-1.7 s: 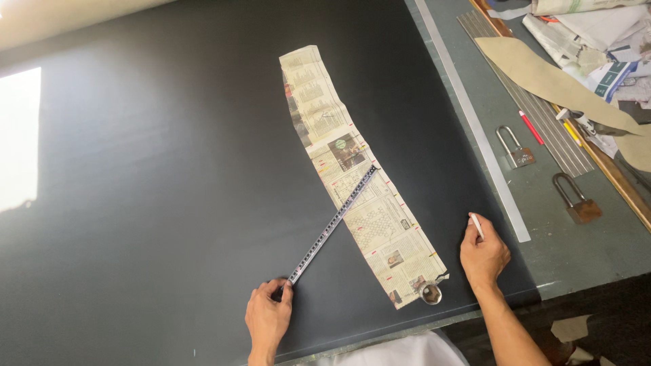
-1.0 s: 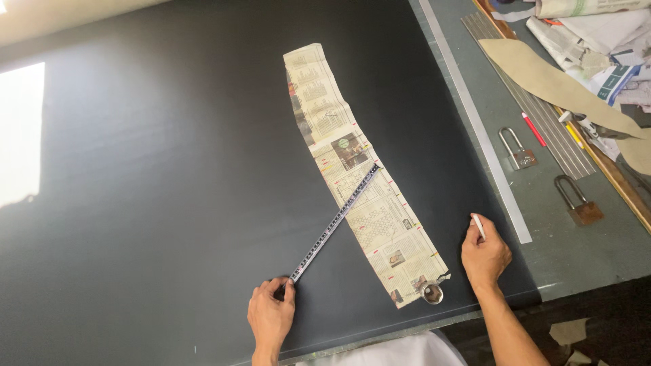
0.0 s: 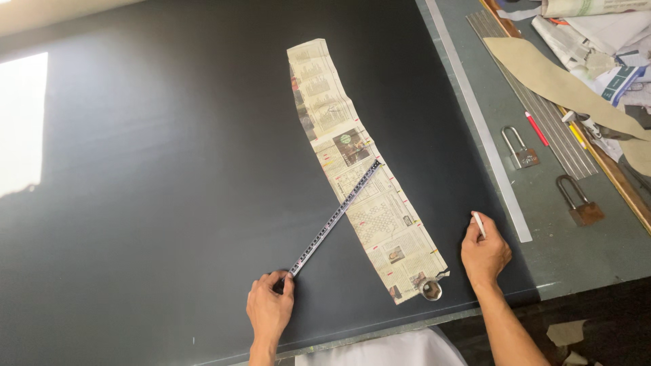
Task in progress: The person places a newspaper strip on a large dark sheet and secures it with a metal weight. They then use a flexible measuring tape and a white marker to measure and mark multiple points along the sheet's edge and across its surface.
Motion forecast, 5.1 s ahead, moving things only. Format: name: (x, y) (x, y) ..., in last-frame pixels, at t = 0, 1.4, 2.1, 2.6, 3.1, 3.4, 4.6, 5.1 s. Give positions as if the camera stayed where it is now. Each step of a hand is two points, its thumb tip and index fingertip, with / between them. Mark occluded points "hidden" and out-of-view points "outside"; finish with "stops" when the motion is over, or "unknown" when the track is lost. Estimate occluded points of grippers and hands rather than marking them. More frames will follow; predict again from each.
retractable measuring tape: (329, 225) (311, 183) (310, 172) stops
left hand: (289, 277)/(288, 277) (257, 213)/(257, 209) (255, 206)/(254, 202) (250, 194)/(249, 192) stops

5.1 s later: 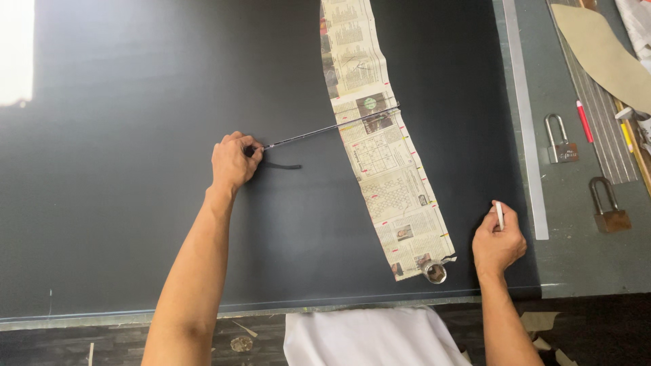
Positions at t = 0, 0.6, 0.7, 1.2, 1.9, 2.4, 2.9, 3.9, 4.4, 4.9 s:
retractable measuring tape: (323, 129) (325, 129) (328, 131) (324, 133) (326, 132) (319, 132) (237, 209) outside outside outside
white marker: (499, 216) (501, 215) (502, 217) (501, 217) (502, 214) (504, 213) (419, 264) (99, 321) outside (12, 296)
left hand: (260, 151)/(259, 149) (262, 151)/(260, 151) (263, 151)/(261, 151) (263, 154)/(260, 152) (264, 155)/(261, 154) (259, 154)/(256, 153) (171, 238)/(170, 234) outside outside outside
right hand: (494, 209)/(495, 203) (496, 210)/(498, 203) (497, 209)/(499, 204) (497, 211)/(499, 204) (498, 208)/(500, 202) (498, 202)/(507, 199) (430, 251)/(412, 246) (93, 310)/(95, 299) outside (24, 300)/(7, 287)

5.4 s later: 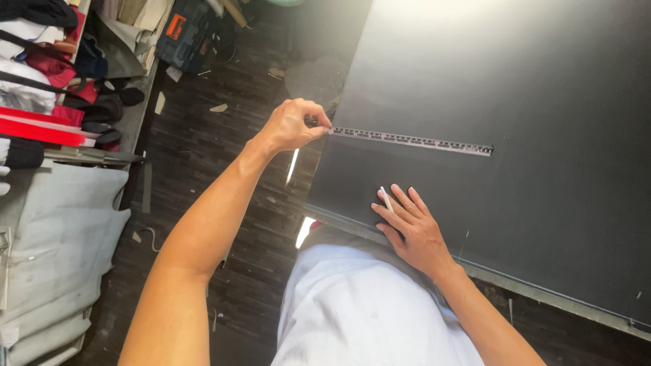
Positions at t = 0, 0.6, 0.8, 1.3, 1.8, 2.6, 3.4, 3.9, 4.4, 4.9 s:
retractable measuring tape: (403, 139) (378, 137) (380, 142) (391, 143) (390, 140) (402, 147) (400, 148) (401, 147) (399, 145) (395, 147)
white marker: (387, 201) (454, 138) (453, 142) (483, 148) (477, 144) (533, 189) (525, 202) (521, 200) (516, 197) (512, 200)
left hand: (326, 130)/(326, 125) (325, 129)/(330, 127) (324, 129)/(331, 126) (324, 127)/(328, 123) (326, 127)/(328, 123) (312, 128)/(325, 124) (313, 126)/(325, 124) (315, 128)/(324, 123) (317, 126)/(320, 122) (311, 128)/(316, 124)
right hand: (380, 225)/(374, 204) (441, 158)/(440, 144) (443, 156)/(440, 148) (472, 162)/(470, 155) (466, 160)/(464, 151) (526, 182)/(524, 169) (525, 195)/(515, 191) (524, 194)/(511, 189) (516, 191)/(505, 185) (511, 191)/(502, 184)

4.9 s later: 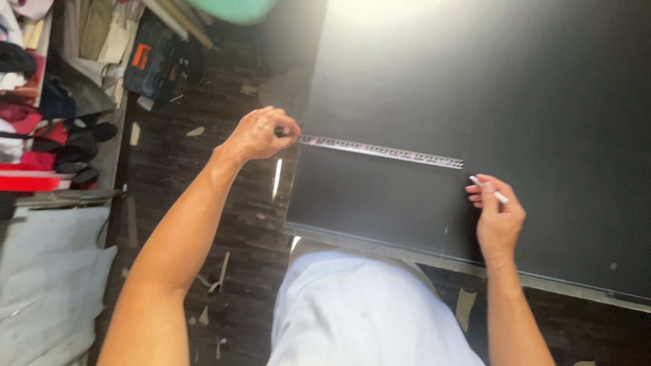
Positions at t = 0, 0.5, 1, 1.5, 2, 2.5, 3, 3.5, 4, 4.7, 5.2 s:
retractable measuring tape: (374, 149) (341, 156) (352, 153) (348, 154) (381, 148) (384, 152) (389, 153) (388, 149) stops
white marker: (489, 189) (475, 193) (473, 175) (469, 172) (502, 167) (506, 155) (517, 162) (521, 183) (506, 190) (497, 182) (494, 187)
left hand: (290, 140)/(294, 135) (270, 145)/(274, 143) (273, 143)/(277, 139) (269, 146)/(274, 141) (299, 136)/(300, 134) (300, 139)/(305, 133) (299, 139)/(304, 135) (298, 136)/(303, 133) stops
right hand: (487, 181)/(479, 175) (461, 191)/(458, 176) (446, 181)/(455, 161) (441, 177)/(449, 158) (468, 171)/(478, 154) (479, 164)/(477, 154) (488, 164)/(494, 147) (516, 173)/(505, 168) (499, 181)/(495, 177) (487, 174)/(485, 175) (484, 176)/(481, 178)

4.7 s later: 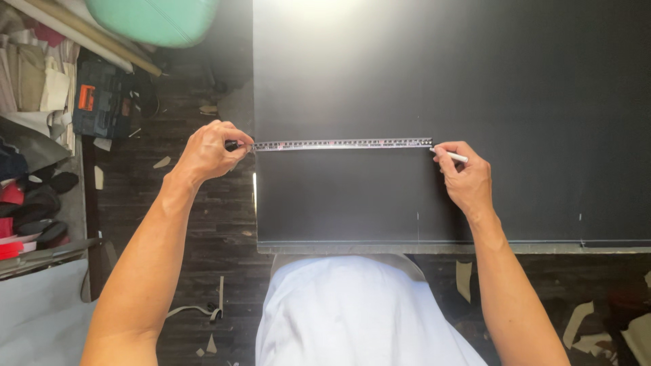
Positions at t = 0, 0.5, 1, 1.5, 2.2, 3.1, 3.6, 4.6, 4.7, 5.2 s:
retractable measuring tape: (336, 144) (336, 144) (335, 143) (332, 143) (289, 88) outside outside outside outside outside
white marker: (450, 155) (448, 160) (357, 157) (354, 154) (370, 146) (406, 68) (373, 31) outside stops
left hand: (246, 148)/(251, 144) (247, 148)/(250, 144) (246, 146)/(250, 143) (245, 145)/(248, 142) (197, 101)/(201, 97) outside outside outside outside outside
right hand: (438, 148)/(437, 150) (436, 151)/(434, 154) (348, 155)/(347, 150) (345, 151)/(345, 148) (359, 142)/(356, 143) (401, 60)/(402, 70) (374, 22)/(375, 34) outside outside outside

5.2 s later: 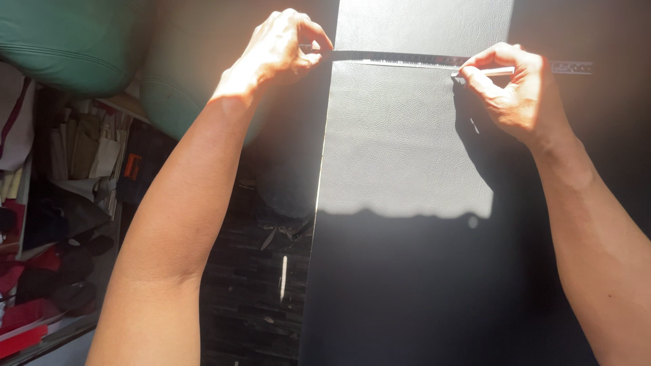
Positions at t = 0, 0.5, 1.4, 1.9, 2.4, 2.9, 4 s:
retractable measuring tape: (448, 61) (443, 58) (412, 39) (403, 46) (396, 48) (447, 6) (526, 82)
white marker: (485, 72) (481, 67) (612, 53) (594, 62) (591, 56) outside outside
left hand: (312, 57)/(324, 51) (309, 58)/(321, 49) (284, 40)/(295, 28) (284, 44)/(297, 32) (281, 51)/(290, 38) (354, 15)/(352, 8) (401, 65)/(411, 68)
right hand: (461, 69)/(465, 72) (458, 68)/(460, 65) (592, 42)/(587, 46) (577, 53)/(572, 59) (571, 50)/(567, 52) outside/(650, 183) outside/(648, 247)

